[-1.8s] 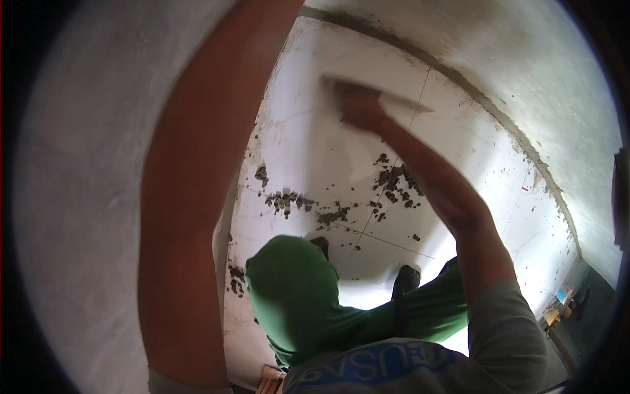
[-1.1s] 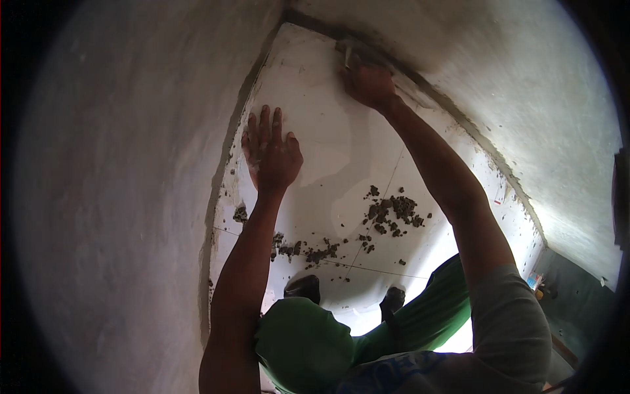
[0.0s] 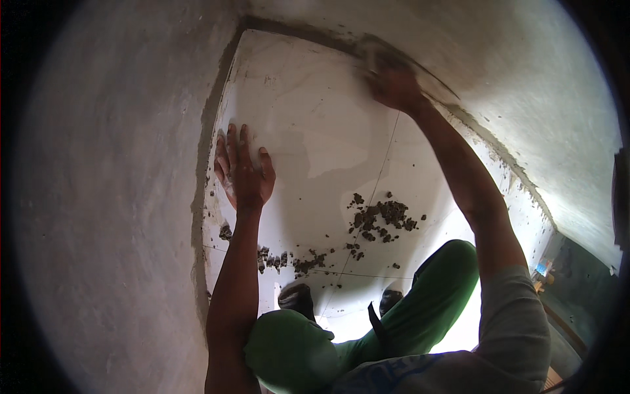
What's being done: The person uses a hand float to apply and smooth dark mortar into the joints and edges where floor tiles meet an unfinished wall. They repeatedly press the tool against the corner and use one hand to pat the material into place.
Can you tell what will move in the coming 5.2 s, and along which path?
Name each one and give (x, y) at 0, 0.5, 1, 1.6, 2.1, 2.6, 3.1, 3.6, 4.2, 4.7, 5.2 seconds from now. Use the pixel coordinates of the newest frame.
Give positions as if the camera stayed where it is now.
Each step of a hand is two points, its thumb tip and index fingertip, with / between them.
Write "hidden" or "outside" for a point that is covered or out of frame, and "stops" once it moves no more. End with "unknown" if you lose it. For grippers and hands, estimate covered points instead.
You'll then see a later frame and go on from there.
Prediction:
mortar-stained hand float: (406, 69) (327, 40) (393, 63) (335, 40) (455, 107) (373, 56) (493, 132) (398, 62) (358, 48) (498, 184) (468, 249)
right hand: (368, 75)/(375, 62) (278, 57)/(292, 49) (348, 74)/(360, 62) (285, 57)/(299, 53) (419, 104)/(425, 84) (326, 58)/(330, 49) (463, 125)/(467, 108) (359, 74)/(367, 61) (316, 54)/(326, 44) (487, 169)/(489, 159) (442, 252)/(446, 240)

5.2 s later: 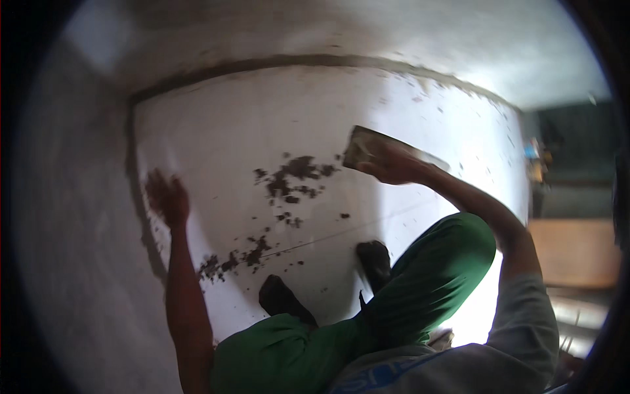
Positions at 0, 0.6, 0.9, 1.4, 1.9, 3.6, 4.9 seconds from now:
mortar-stained hand float: (389, 153) (448, 253) (468, 262) (456, 197) (451, 170) (442, 68) (431, 68)
left hand: (176, 177)/(157, 168) (200, 168)/(189, 151) (227, 160)/(217, 142) (244, 166)/(236, 149) (260, 167)/(250, 153) (325, 132)/(312, 117) (302, 113)/(279, 103)
right hand: (360, 170)/(364, 161) (412, 252)/(420, 256) (438, 251)/(441, 254) (428, 200)/(424, 200) (435, 185)/(433, 184) (429, 76)/(428, 73) (416, 80)/(414, 75)

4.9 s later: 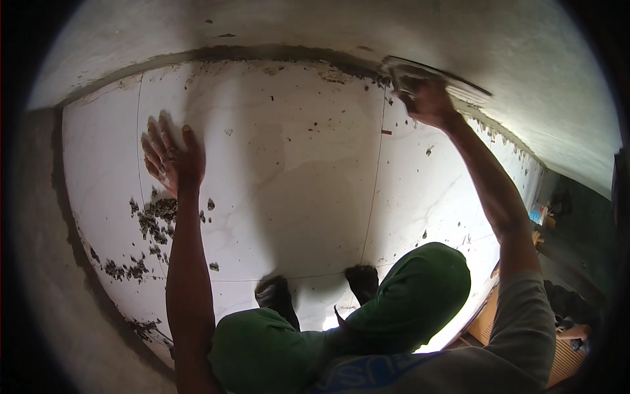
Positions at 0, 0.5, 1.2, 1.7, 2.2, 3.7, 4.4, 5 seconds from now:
mortar-stained hand float: (434, 80) (429, 87) (390, 77) (395, 81) (383, 96) (377, 100) (397, 73) (360, 59)
right hand: (399, 92)/(398, 83) (399, 103)/(398, 91) (360, 92)/(361, 80) (365, 95)/(370, 90) (347, 114)/(348, 104) (326, 91)/(337, 83) (359, 86)/(362, 76) (317, 80)/(314, 63)

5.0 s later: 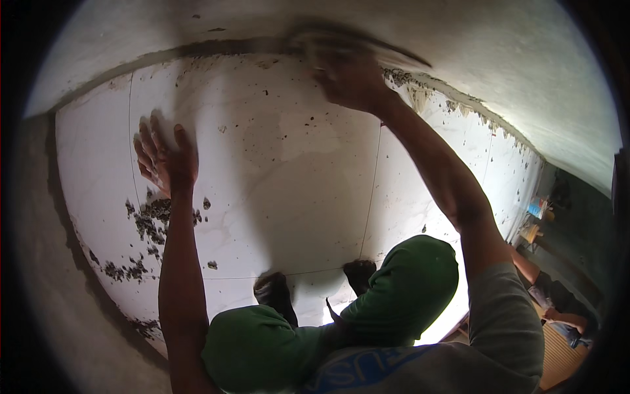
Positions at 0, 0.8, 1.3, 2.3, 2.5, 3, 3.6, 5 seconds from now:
mortar-stained hand float: (359, 51) (362, 52) (427, 61) (451, 80) (379, 43) (399, 57) (369, 51) (455, 89)
right hand: (314, 73)/(311, 55) (307, 71)/(313, 57) (394, 72)/(389, 53) (414, 86)/(410, 65) (322, 60)/(320, 36) (362, 69)/(355, 53) (321, 69)/(325, 54) (424, 93)/(425, 78)

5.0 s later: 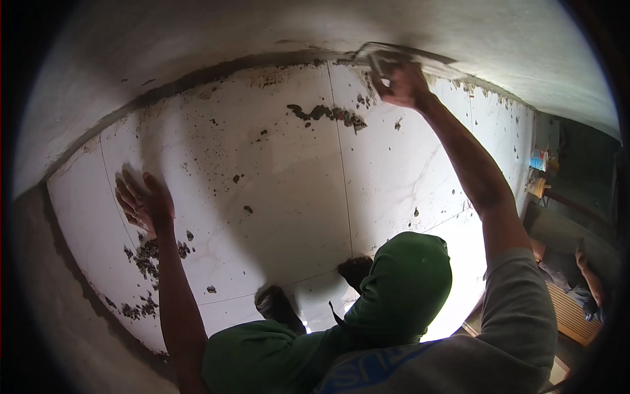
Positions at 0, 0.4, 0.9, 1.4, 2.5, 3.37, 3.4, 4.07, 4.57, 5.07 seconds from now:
mortar-stained hand float: (406, 58) (372, 64) (359, 60) (387, 58) (405, 60) (276, 118) (265, 130) (222, 58) (423, 112) (448, 235)
pile of dark mortar crumbs: (149, 257) (149, 257) (149, 257) (149, 257) (149, 257) (149, 257) (149, 257) (149, 257) (149, 257) (160, 246)
right hand: (373, 73)/(370, 56) (339, 87)/(344, 76) (320, 80)/(317, 59) (357, 78)/(352, 64) (384, 84)/(386, 81) (253, 147)/(241, 122) (244, 168)/(225, 143) (173, 102)/(173, 84) (397, 120)/(391, 104) (426, 239)/(425, 230)

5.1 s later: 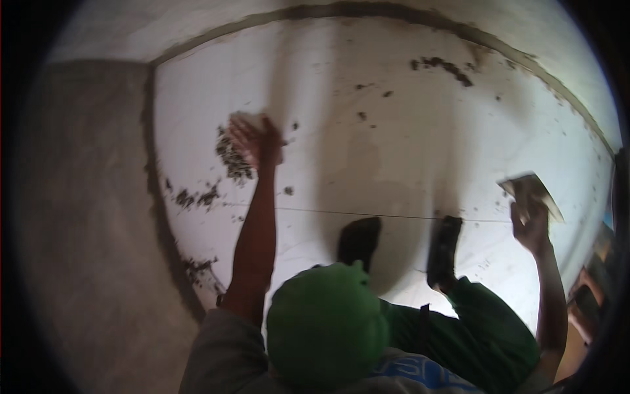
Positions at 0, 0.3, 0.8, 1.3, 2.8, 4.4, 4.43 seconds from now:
mortar-stained hand float: (531, 195) (525, 227) (512, 251) (519, 222) (497, 185) (541, 170) (537, 169)
pile of dark mortar crumbs: (235, 158) (230, 211) hidden hidden hidden hidden hidden
left hand: (248, 127)/(219, 128) (250, 167)/(219, 173) (234, 106)/(209, 102) (238, 123)/(213, 117) (309, 229)/(286, 222) (433, 223)/(431, 197) (432, 226)/(429, 203)
right hand: (510, 197)/(509, 185) (510, 234)/(513, 224) (492, 264)/(500, 252) (501, 236)/(509, 211) (492, 203)/(490, 187) (528, 155)/(528, 135) (527, 155)/(528, 135)

